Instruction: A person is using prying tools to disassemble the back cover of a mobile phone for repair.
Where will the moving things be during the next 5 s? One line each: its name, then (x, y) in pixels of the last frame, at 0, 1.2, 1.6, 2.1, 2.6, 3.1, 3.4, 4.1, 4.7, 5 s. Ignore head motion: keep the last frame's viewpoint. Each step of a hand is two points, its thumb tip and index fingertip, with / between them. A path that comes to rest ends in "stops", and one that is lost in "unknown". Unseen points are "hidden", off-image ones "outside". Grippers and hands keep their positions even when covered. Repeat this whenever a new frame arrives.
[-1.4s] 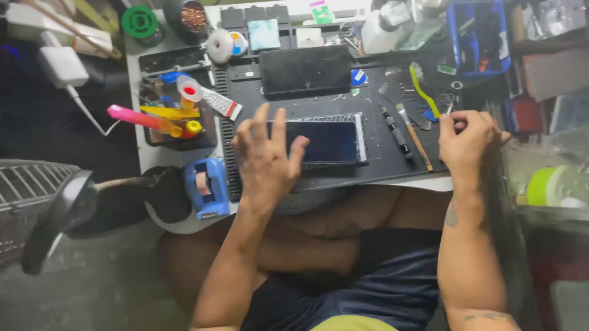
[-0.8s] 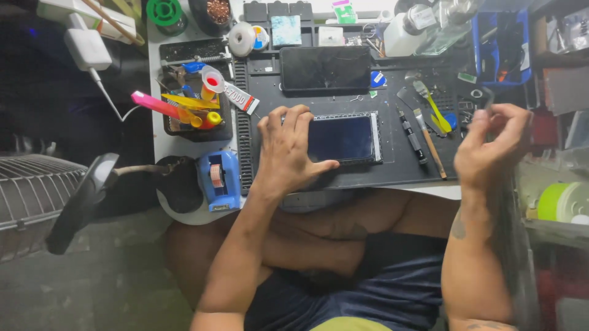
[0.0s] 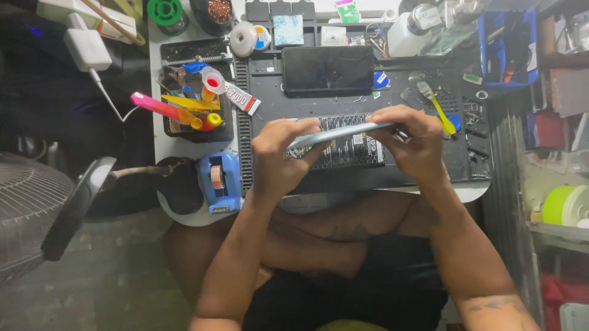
light blue smartphone: (342, 133) (329, 125) (327, 143) (330, 160) (323, 153) (317, 149) (318, 152) (315, 162) stops
metal tweezers: (399, 134) (381, 142) (373, 140) (392, 141) hidden hidden hidden hidden hidden hidden
left hand: (328, 144)/(320, 122) (340, 136)/(322, 119) (324, 154)/(324, 136) (341, 173)/(329, 151) (342, 154)/(349, 103) (337, 151)/(353, 105) (337, 154)/(355, 113) (335, 161)/(351, 117) (338, 154)/(350, 118) (341, 159)/(355, 117)
right hand: (366, 131)/(370, 120) (358, 128)/(362, 119) (351, 135)/(347, 123) (360, 142)/(362, 136) (368, 123)/(383, 103) (356, 130)/(386, 118) (366, 146)/(366, 134) (357, 142)/(353, 129) (352, 143)/(350, 136) (355, 139)/(353, 135)

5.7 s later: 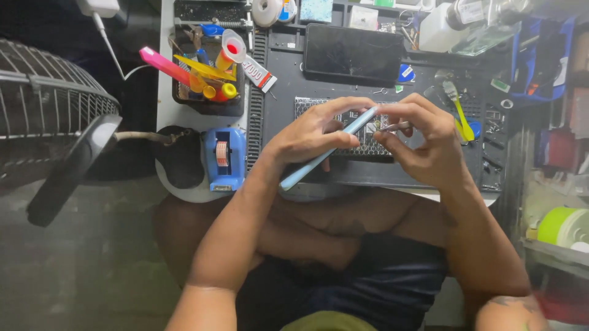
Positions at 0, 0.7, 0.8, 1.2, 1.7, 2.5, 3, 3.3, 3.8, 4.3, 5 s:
light blue smartphone: (330, 147) (330, 153) (330, 154) (332, 154) (332, 154) (330, 154) (331, 153) (331, 155) (327, 143) (340, 144) (425, 121)
SIM card tray: hidden hidden hidden hidden hidden hidden hidden hidden hidden (386, 117) (329, 108)
metal tweezers: (396, 127) hidden hidden hidden hidden hidden hidden hidden (444, 111) (438, 136) hidden
left hand: (358, 144)/(376, 101) (356, 147)/(374, 107) (356, 148)/(375, 106) (357, 152)/(376, 107) (360, 150)/(379, 108) (358, 150)/(376, 107) (360, 147)/(378, 105) (360, 149)/(378, 108) (354, 137)/(374, 98) (376, 126)/(383, 131) (358, 99)/(352, 102)
right hand: (374, 132)/(376, 113) (376, 140)/(370, 130) (375, 140)/(372, 132) (378, 141)/(373, 136) (393, 124)/(392, 121) (377, 141)/(372, 135) (373, 140)/(371, 138) (388, 123)/(390, 121) (428, 116)/(434, 101) (382, 134)/(380, 120) (476, 121)/(481, 117)

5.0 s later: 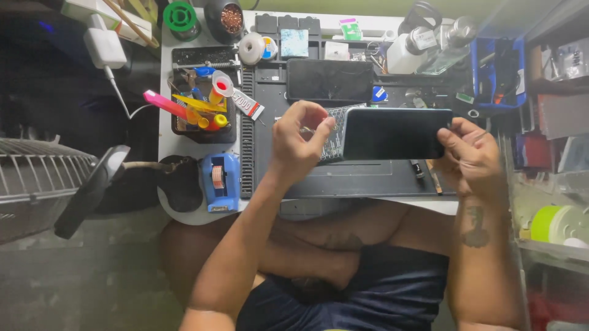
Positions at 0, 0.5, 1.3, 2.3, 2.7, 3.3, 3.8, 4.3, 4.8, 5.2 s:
light blue smartphone: (398, 134) (344, 144) (329, 156) (330, 152) stops
SIM card tray: (308, 130) hidden hidden (339, 114) stops
metal tweezers: hidden hidden (391, 85) (450, 133) stops
left hand: (331, 120)/(326, 123) (335, 169)/(319, 110) (335, 186)/(327, 130) (338, 178)/(325, 126) (329, 176)/(322, 123) (331, 175)/(327, 127) (330, 175)/(324, 128) (333, 176)/(325, 127) stops
right hand: (441, 130)/(445, 127) (386, 138)/(395, 132) (393, 93)/(394, 96) (445, 125)/(453, 105) (349, 172)/(364, 118) (348, 178)/(351, 127) (343, 178)/(360, 126) (343, 181)/(372, 121) (398, 146)/(399, 141) (460, 134)/(464, 137)

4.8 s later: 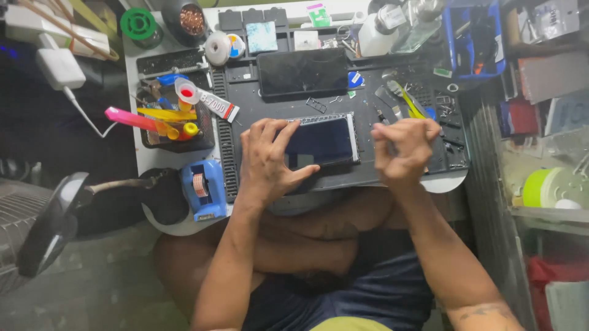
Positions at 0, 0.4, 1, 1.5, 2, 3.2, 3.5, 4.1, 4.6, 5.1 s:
light blue smartphone: (306, 144) (307, 146) (304, 147) (302, 147) (304, 147) (310, 142) (310, 137) (310, 124) (310, 139) (306, 140)
black phone with cracked screen: (304, 73) (304, 73) (304, 73) (299, 73) (301, 59) (303, 73) stops
left hand: (313, 170)/(298, 123) (316, 169)/(297, 124) (316, 171)/(296, 125) (314, 171)/(294, 125) (314, 170)/(295, 125) (315, 165)/(296, 123) (316, 161)/(294, 119) (317, 153)/(283, 110) (314, 162)/(293, 121) (313, 163)/(291, 119)
right hand: (375, 132)/(375, 127) (437, 113)/(441, 115) (357, 110)/(355, 96) (336, 93)/(313, 67) (341, 65)/(318, 53) (479, 70)/(478, 66) (464, 98)/(464, 93) (377, 153)/(376, 143) (438, 119)/(431, 106) (437, 116)/(423, 106)

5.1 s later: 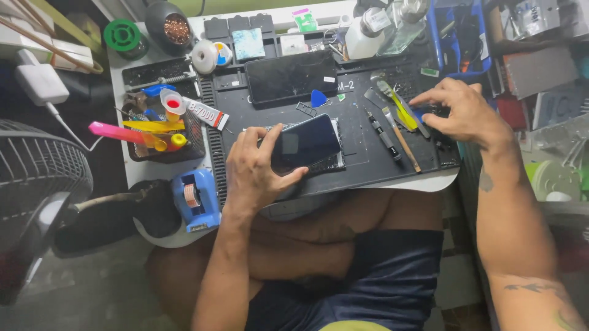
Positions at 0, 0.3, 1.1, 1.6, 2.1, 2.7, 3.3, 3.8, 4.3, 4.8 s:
light blue smartphone: (296, 145) (296, 145) (296, 146) (294, 145) (293, 146) (292, 147) (293, 146) (293, 149) (294, 159) (300, 158)
blue prying pick: (418, 117) (417, 116) (424, 107) (403, 116) (373, 118) (354, 136) (347, 142) (354, 148) (365, 127) (371, 117)
left hand: (305, 167)/(281, 125) (305, 167)/(279, 124) (305, 166)/(279, 125) (304, 167)/(278, 126) (299, 172)/(277, 128) (300, 172)/(277, 128) (300, 172)/(278, 128) (299, 174)/(280, 130) (286, 168)/(286, 150) (287, 157)/(286, 144)
right hand: (425, 116)/(412, 106) (422, 123)/(423, 117) (430, 109)/(430, 103) (408, 122)/(409, 120) (371, 124)/(376, 107) (353, 130)/(353, 140) (349, 145)/(346, 149) (353, 148)/(353, 153) (357, 133)/(367, 116) (376, 119)/(369, 108)

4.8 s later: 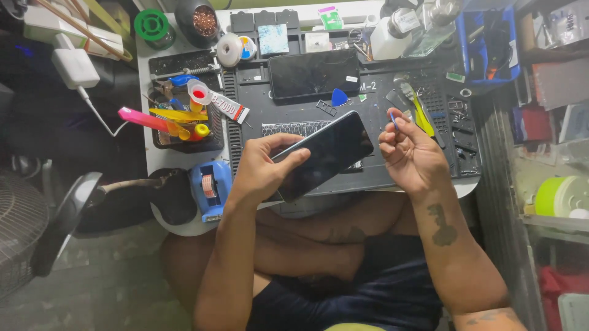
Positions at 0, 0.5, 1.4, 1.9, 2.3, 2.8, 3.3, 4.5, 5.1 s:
light blue smartphone: (320, 156) (320, 151) (328, 148) (333, 144) (311, 138) (301, 132) (296, 130) (295, 134) (292, 133)
blue prying pick: (394, 120) (393, 125) (393, 144) (393, 156) (370, 159) (344, 163) (337, 161) hidden hidden
left hand: (308, 154)/(308, 141) (306, 151)/(304, 135) (315, 145)/(290, 120) (322, 144)/(273, 93) (315, 131)/(308, 127) (327, 141)/(293, 118) (321, 137)/(288, 117) (326, 145)/(288, 112) (319, 141)/(284, 118)
right hand: (399, 121)/(392, 110) (395, 127)/(402, 114) (373, 147)/(376, 136) (368, 171)/(381, 162) (317, 197)/(331, 182) (349, 157)/(352, 156) (342, 152)/(344, 161) (343, 159)/(339, 172) (338, 159)/(336, 175)

